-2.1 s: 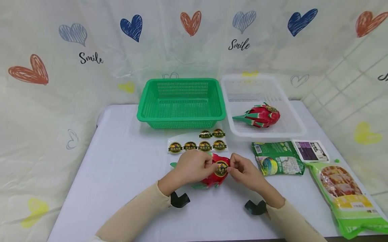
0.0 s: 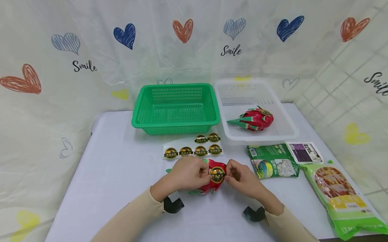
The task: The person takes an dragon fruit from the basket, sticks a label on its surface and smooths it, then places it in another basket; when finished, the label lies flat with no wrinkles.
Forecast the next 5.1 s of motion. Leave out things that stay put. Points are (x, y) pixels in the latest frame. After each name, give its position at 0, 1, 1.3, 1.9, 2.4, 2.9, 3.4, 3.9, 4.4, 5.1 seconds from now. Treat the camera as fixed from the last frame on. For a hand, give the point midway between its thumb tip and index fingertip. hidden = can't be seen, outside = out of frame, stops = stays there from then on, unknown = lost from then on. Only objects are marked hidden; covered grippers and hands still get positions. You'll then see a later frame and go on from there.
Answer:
red dragon fruit with green tips: (206, 177) (203, 176) (203, 175) (203, 176) (221, 172) (247, 149) (259, 126) (262, 121) (261, 123) (258, 121)
round black and gold label: (217, 175) (216, 175) (216, 176) (216, 176) (237, 170) (266, 147) (280, 126) (283, 116) (278, 117) (274, 117)
left hand: (210, 179) (214, 115) (219, 109) (224, 109) stops
right hand: (231, 177) (212, 173) (210, 174) (207, 175) (226, 171) (255, 146) (270, 124) (274, 113) (272, 116) (267, 117)

